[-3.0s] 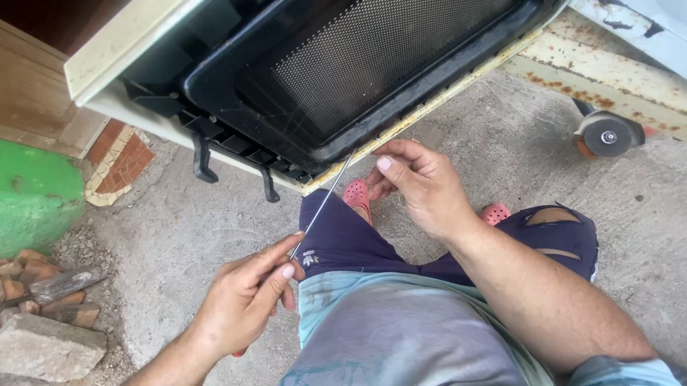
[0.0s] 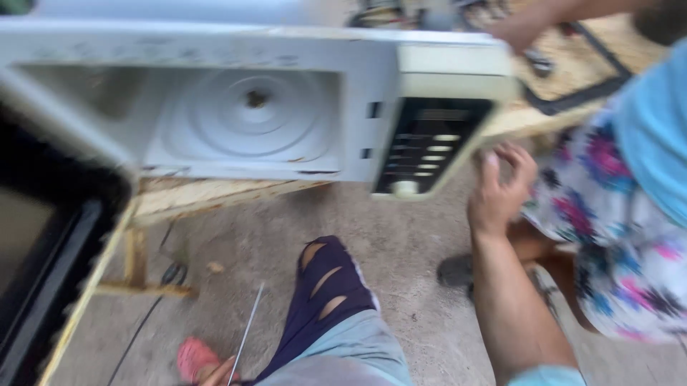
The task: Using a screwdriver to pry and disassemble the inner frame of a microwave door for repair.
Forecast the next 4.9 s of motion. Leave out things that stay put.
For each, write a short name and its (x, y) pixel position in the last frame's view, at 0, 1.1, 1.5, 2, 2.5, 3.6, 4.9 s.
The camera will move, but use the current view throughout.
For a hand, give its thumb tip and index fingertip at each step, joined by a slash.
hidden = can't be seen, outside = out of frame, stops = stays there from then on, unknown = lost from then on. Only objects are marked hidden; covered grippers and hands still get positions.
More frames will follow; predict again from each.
orange-handled screwdriver: (243, 343) (263, 283) (255, 258) (244, 254) (244, 255) (242, 248) (231, 240)
microwave door with black inner frame: (43, 263) (43, 263) (43, 263) (43, 263) (43, 263) outside outside
left hand: outside/(240, 363) (177, 268)/(192, 266) (170, 239)/(177, 235) (159, 233)/(164, 227) (160, 234)/(166, 229) (103, 290)/(124, 275) (91, 290)/(92, 259)
right hand: (488, 158)/(494, 154) (329, 301)/(320, 276) (318, 284)/(308, 258) (303, 278)/(294, 253) (303, 281)/(295, 256) (293, 265)/(277, 245) (275, 247)/(276, 241)

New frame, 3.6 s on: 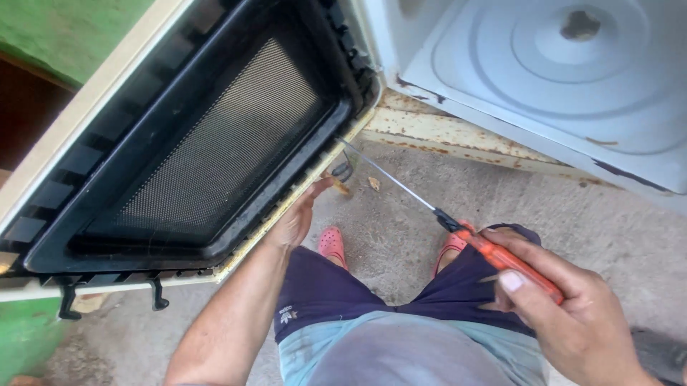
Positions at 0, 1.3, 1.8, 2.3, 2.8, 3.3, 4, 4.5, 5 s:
orange-handled screwdriver: (451, 223) (454, 216) (449, 217) (455, 228) (467, 233) (469, 226) (464, 235) stops
microwave door with black inner frame: (215, 145) (200, 138) (213, 143) (228, 138) (237, 136) (236, 137) (237, 136) (234, 136) (231, 137)
left hand: (314, 187)/(331, 181) (311, 188)/(319, 160) (311, 187)/(335, 171) (316, 188)/(333, 166) (319, 188)/(336, 168) (320, 190)/(336, 168) (320, 189)/(339, 173) (320, 189)/(335, 169) (320, 189)/(335, 169)
right hand: (507, 281)/(493, 241) (509, 259)/(513, 251) (500, 268)/(507, 238) (487, 275)/(498, 261) (501, 281)/(507, 271) (512, 273)/(514, 257) (497, 290)/(502, 266) (509, 306)/(514, 255) (486, 306)/(522, 266)

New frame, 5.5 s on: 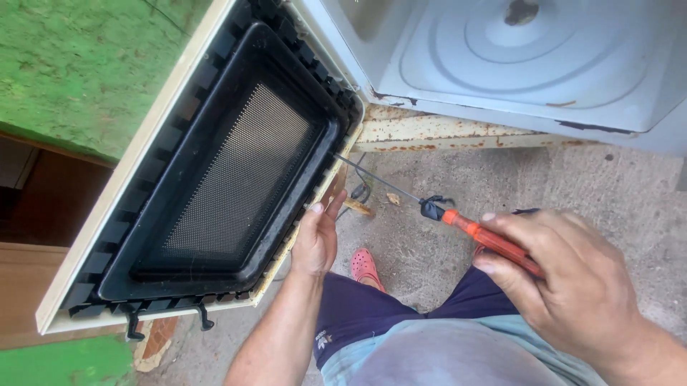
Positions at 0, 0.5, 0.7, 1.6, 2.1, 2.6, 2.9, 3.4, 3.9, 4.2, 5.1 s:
orange-handled screwdriver: (440, 213) (441, 216) (446, 211) (442, 212) (446, 207) (435, 217) (432, 222) (436, 218) (430, 219) (438, 214) (426, 212)
left hand: (320, 202)/(334, 180) (321, 203)/(335, 180) (320, 203)/(335, 181) (321, 204)/(331, 180) (323, 203)/(336, 190) (316, 206)/(330, 183) (317, 206)/(336, 200) (317, 206)/(336, 203) (315, 205)/(331, 186) (316, 205)/(331, 207) (318, 203)/(334, 185)
right hand: (485, 265)/(490, 225) (476, 274)/(496, 233) (500, 253)/(504, 223) (494, 253)/(494, 239) (493, 248)/(498, 235) (486, 263)/(487, 234) (477, 275)/(486, 239) (475, 272)/(501, 236) (486, 266)/(489, 241) (492, 266)/(498, 218) (476, 254)/(491, 229)

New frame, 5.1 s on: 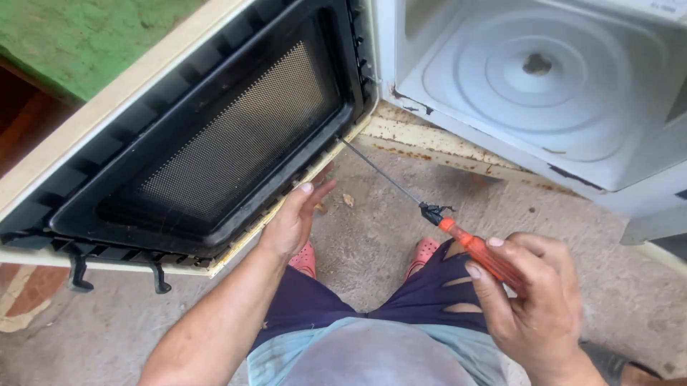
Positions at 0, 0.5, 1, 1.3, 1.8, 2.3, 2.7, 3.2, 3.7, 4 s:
orange-handled screwdriver: (437, 218) (448, 223) (446, 233) (435, 243) (415, 286) (333, 279) (365, 240) (373, 224) (376, 222) (371, 227)
microwave door with black inner frame: (215, 134) (239, 128) (246, 121) stops
left hand: (308, 185)/(327, 171) (314, 186)/(333, 168) (346, 181)/(360, 164) (366, 183)/(386, 184) (380, 232)/(380, 230) (364, 242)/(358, 238) (381, 212)/(374, 203) (387, 197)/(380, 190) (379, 197)/(374, 191) (380, 210)/(374, 196)
right hand: (474, 266)/(498, 246) (483, 269)/(497, 251) (483, 280)/(499, 266) (467, 293)/(487, 281) (432, 351)/(453, 336) (398, 231)/(384, 216) (359, 167)/(347, 155) (350, 155)/(342, 153) (349, 154)/(345, 158) (350, 152)/(347, 158)

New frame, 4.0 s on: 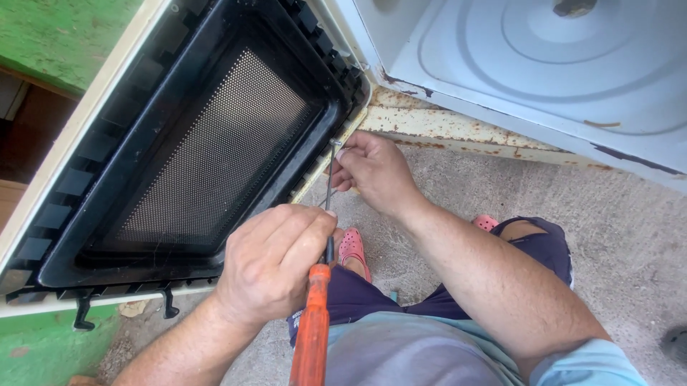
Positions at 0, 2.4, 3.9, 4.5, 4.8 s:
orange-handled screwdriver: (322, 263) (300, 379) (303, 323) (314, 301) (317, 295)
left hand: (325, 245)/(332, 221) (318, 363)/(315, 358) (319, 317)/(315, 322) (324, 298)/(320, 303) (327, 294)/(319, 300)
right hand: (338, 154)/(336, 161) (451, 265)/(454, 249) (339, 164)/(333, 146) (357, 156)/(350, 143) (323, 186)/(309, 161)

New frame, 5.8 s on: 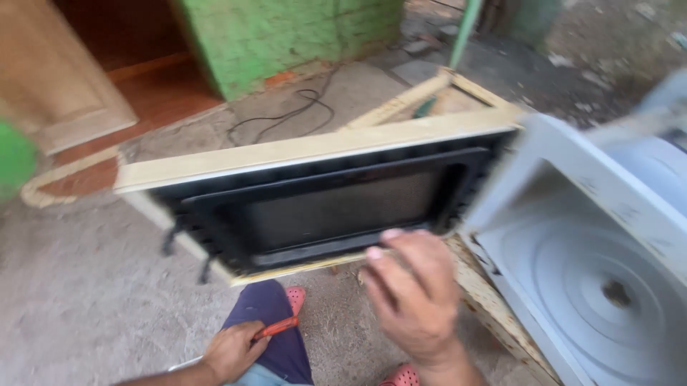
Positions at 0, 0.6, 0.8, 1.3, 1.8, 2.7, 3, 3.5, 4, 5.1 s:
orange-handled screwdriver: (261, 333) (176, 283) (145, 261) (79, 223) (59, 207) (69, 214) (68, 217) (75, 214) outside (374, 375)
microwave door with black inner frame: (333, 198) (299, 202) (294, 206) (300, 210) (321, 210) (303, 217) (311, 215) (319, 210) (334, 208) (334, 208)
left hand: (267, 338)/(258, 344) (185, 285)/(186, 295) (156, 264)/(168, 264) (102, 230)/(115, 178) (83, 214)/(95, 167) (94, 226)/(102, 189) (94, 227)/(100, 188) (99, 220)/(109, 186) outside outside/(358, 360)
right hand: (365, 267)/(372, 255) (211, 209)/(222, 189) (213, 201)/(219, 189) (210, 202)/(229, 187) (220, 218)/(220, 197) (74, 239)/(85, 216) (74, 233)/(84, 225) (92, 234)/(87, 220) (215, 357)/(236, 313) outside/(373, 380)

